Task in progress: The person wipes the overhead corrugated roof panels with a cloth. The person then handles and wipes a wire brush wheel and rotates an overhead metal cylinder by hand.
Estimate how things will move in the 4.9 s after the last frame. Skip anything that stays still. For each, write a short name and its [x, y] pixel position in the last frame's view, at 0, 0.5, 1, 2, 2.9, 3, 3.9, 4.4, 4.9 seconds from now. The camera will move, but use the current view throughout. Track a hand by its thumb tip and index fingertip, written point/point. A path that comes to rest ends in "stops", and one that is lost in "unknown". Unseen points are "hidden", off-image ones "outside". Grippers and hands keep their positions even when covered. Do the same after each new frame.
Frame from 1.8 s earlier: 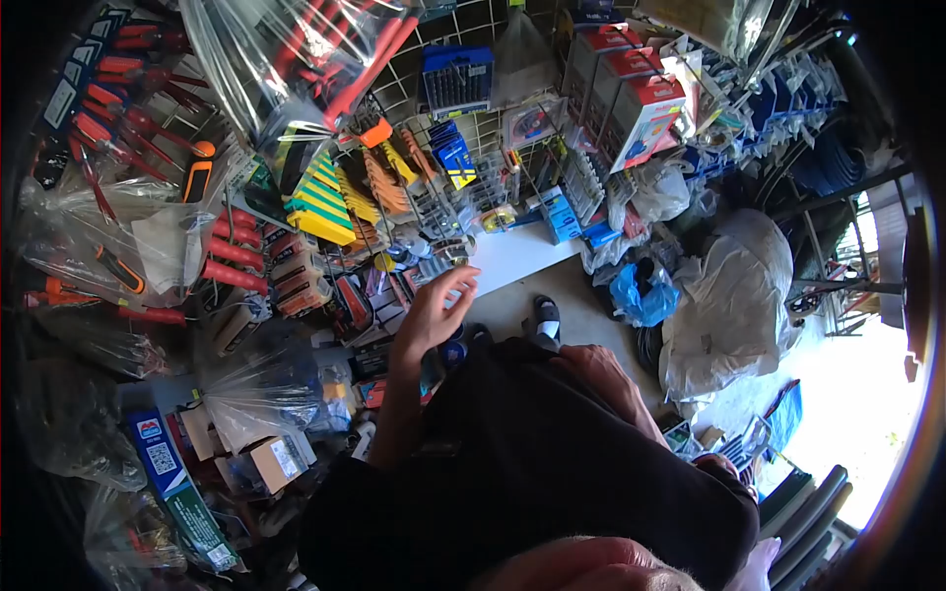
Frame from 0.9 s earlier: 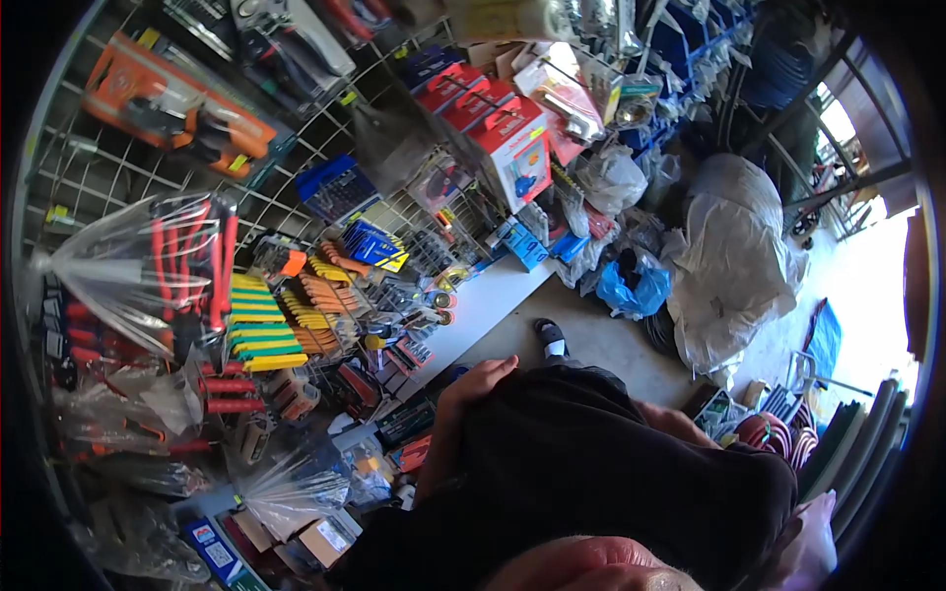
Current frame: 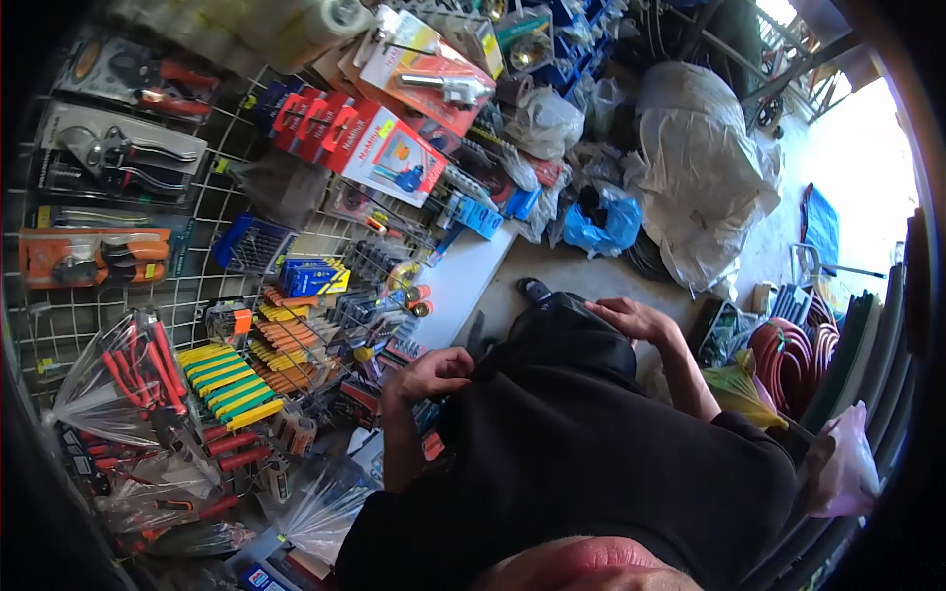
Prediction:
black cloth: [590, 205] [590, 205] [590, 205] [590, 205] [590, 205] [590, 205] [599, 203] [574, 194] [578, 173]
left hand: [467, 385]/[468, 372] [479, 307]/[482, 298] [465, 379]/[465, 378] [456, 382]/[460, 379] [477, 389]/[477, 390] [500, 369]/[500, 372] [540, 283]/[533, 279] [559, 215]/[556, 204] [595, 182]/[567, 140]
right hand: [589, 302]/[591, 320] [572, 278]/[562, 280] [571, 292]/[554, 276] [575, 373]/[572, 351] [606, 238]/[604, 243] [599, 217]/[596, 222] [602, 207]/[600, 213] [622, 166]/[600, 165] [600, 147]/[574, 136]

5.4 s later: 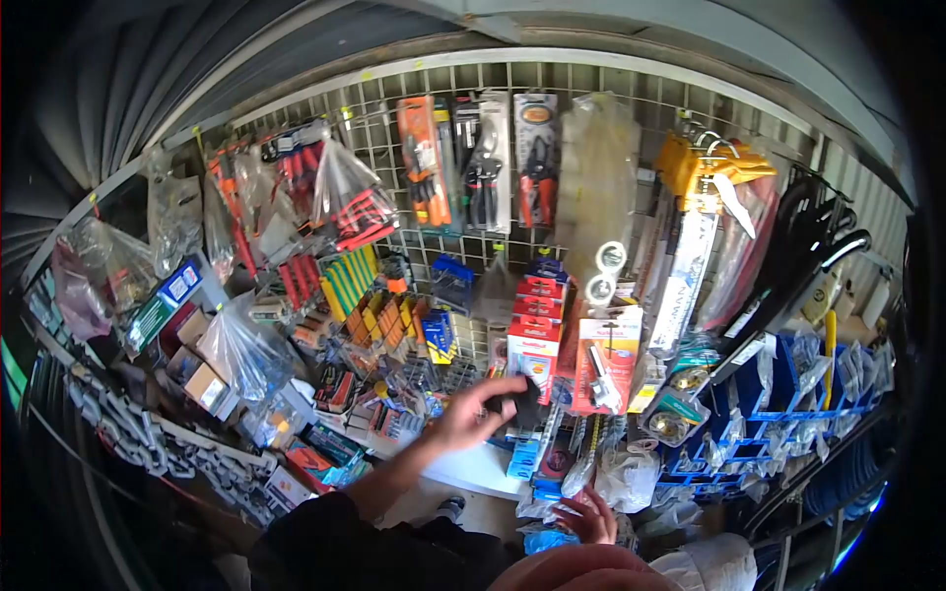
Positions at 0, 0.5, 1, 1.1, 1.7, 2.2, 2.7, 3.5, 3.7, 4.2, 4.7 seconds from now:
black cloth: [517, 403] [470, 60] [450, 67] [462, 71] [362, 89] [336, 95] [315, 97] [256, 119] [251, 122] [236, 120] [366, 84]
left hand: [512, 414]/[520, 385] [455, 64]/[481, 40] [436, 71]/[457, 46] [445, 69]/[465, 46] [358, 85]/[378, 59] [324, 87]/[354, 74] [304, 94]/[329, 79] [249, 121]/[265, 103] [243, 125]/[255, 105] [234, 107]/[242, 108] [364, 97]/[372, 73]
right hand: [594, 508]/[587, 490] [569, 497]/[572, 477] [575, 501]/[574, 486] [581, 496]/[582, 483] [549, 477]/[546, 466] [489, 455]/[491, 449] [488, 444]/[492, 439] [463, 427]/[470, 420] [456, 423]/[466, 416] [450, 419]/[455, 407] [447, 407]/[453, 402]

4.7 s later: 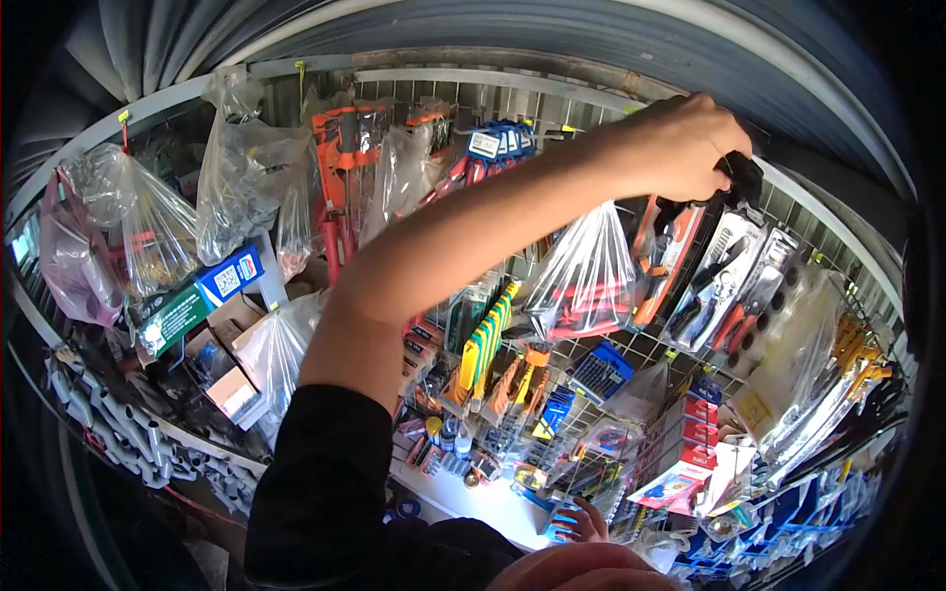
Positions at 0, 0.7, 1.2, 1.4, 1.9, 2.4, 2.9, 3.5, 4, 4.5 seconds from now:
black cloth: [738, 177] [670, 83] [441, 56] [385, 58] outside [137, 120] [105, 99] [98, 46] hidden [115, 30]
left hand: [729, 193]/[739, 162] [700, 103]/[662, 56] [436, 54]/[408, 49] [384, 50]/[361, 60] outside [134, 97]/[130, 109] [116, 87]/[102, 86] unknown
right hand: [582, 511]/[577, 499] [606, 529]/[599, 519] [598, 531]/[590, 523] [592, 524]/[584, 512] [572, 577]/[559, 560] [595, 571]/[584, 549] [496, 498]/[479, 491] [488, 539]/[486, 504] [538, 539]/[548, 507] outside/[484, 572]

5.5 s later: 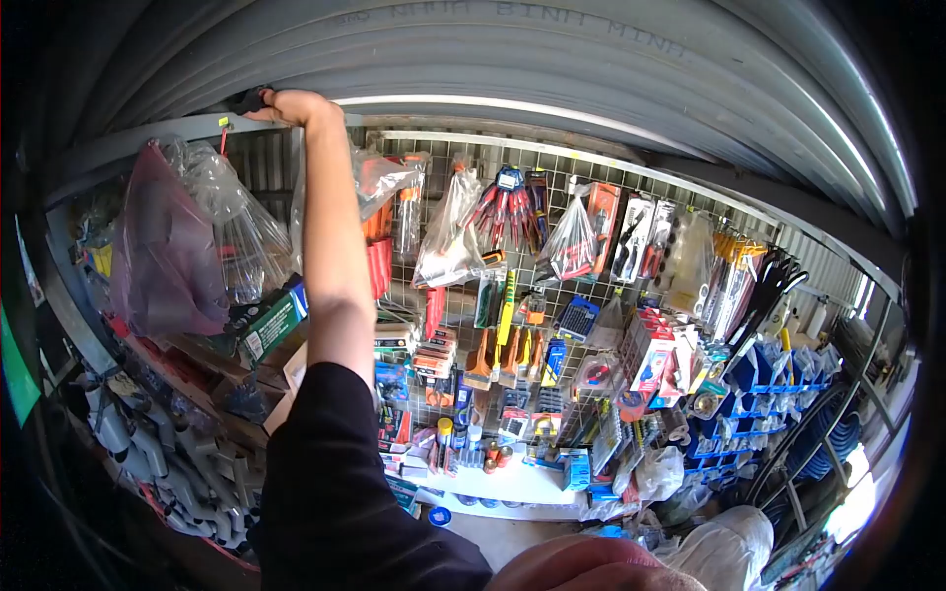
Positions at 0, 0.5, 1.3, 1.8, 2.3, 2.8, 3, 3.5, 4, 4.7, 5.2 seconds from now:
black cloth: [248, 100] [487, 106] [342, 103] [631, 129] [692, 168] [818, 160] [789, 155] [807, 158] [824, 162] [787, 465] [732, 553]
left hand: [260, 91]/[249, 103] [464, 96]/[481, 76] [327, 79]/[341, 53] [633, 125]/[634, 109] [687, 161]/[665, 129] [844, 235]/[847, 176] [814, 232]/[814, 191] [384, 49]/[342, 14] [862, 220]/[848, 154] unknown
right hand: [584, 546]/[574, 539] [569, 548]/[559, 539] [578, 567]/[570, 560] outside outside/[610, 590] outside outside outside outside outside outside

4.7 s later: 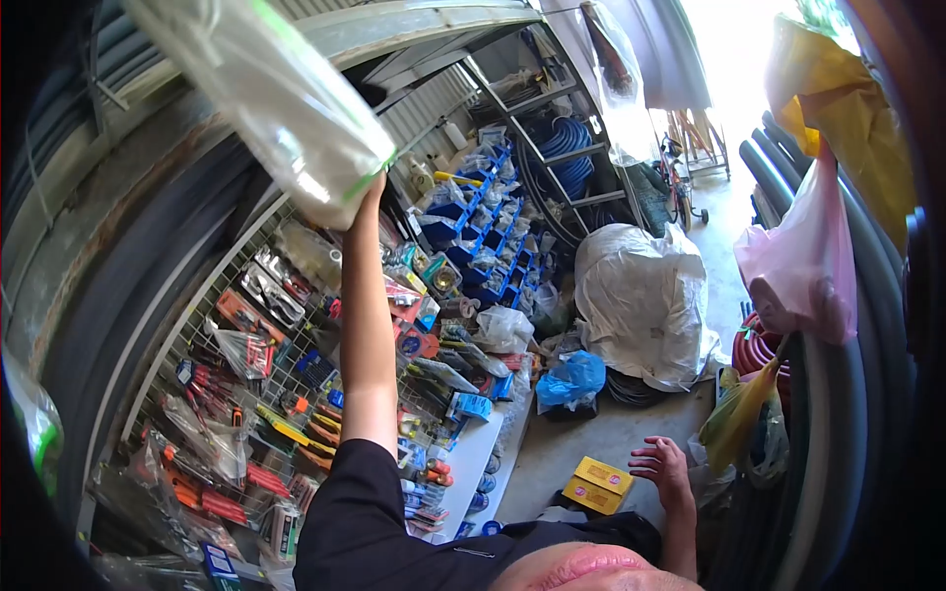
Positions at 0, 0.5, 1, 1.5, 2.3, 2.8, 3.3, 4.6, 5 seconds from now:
black cloth: [410, 272] [524, 313] [582, 363] [465, 337] [195, 230] [217, 217] [234, 207] [179, 261] [208, 211]
left hand: [371, 123]/[346, 103] [524, 322]/[534, 314] [520, 389]/[525, 379] [466, 346]/[445, 334] [174, 219]/[177, 189] [82, 401]/[67, 401] [257, 169]/[228, 157] [168, 231]/[158, 247] [210, 189]/[205, 201]
right hand: [663, 439]/[649, 441] [612, 369]/[593, 372] [584, 354]/[586, 344] [472, 352]/[473, 308] [506, 346]/[496, 305] [534, 338]/[527, 315] [551, 336]/[542, 325] [558, 353]/[548, 358] [575, 354]/[564, 362]

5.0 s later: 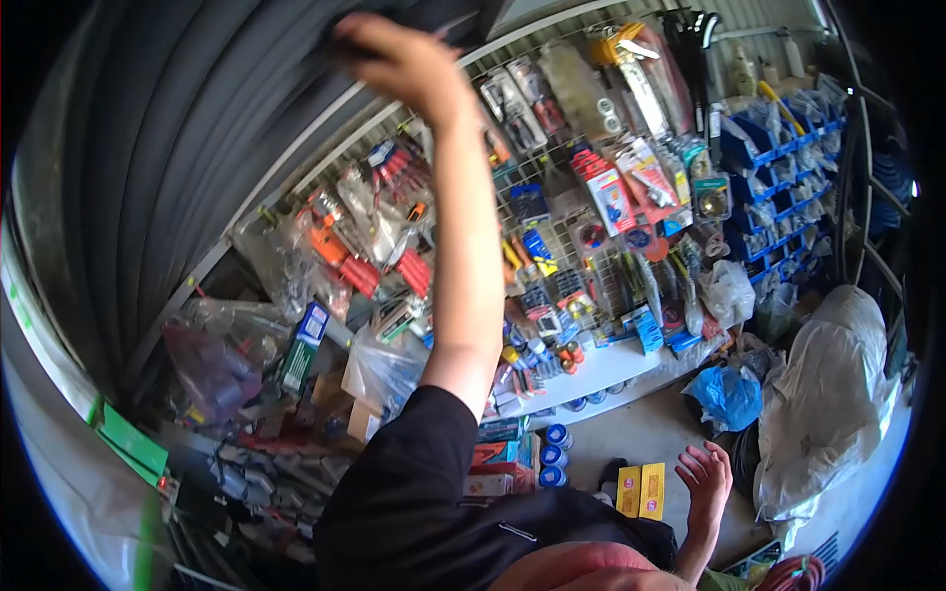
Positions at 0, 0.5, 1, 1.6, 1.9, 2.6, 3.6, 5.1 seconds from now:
black cloth: [355, 44] [326, 115] [209, 228] [266, 167] [347, 104] [381, 81] [333, 140] [408, 71]
left hand: [344, 22]/[363, 26] [299, 101]/[324, 100] [212, 212]/[206, 225] [287, 144]/[269, 143] [367, 75]/[348, 74] [400, 61]/[385, 59] [347, 125]/[334, 124] [422, 51]/[403, 59]
right hand: [719, 453]/[708, 443] [716, 436]/[702, 429] [681, 372]/[670, 366] [664, 356]/[655, 353] [640, 348]/[632, 347] [694, 342]/[691, 338] [673, 330]/[669, 330] [663, 356]/[658, 355]

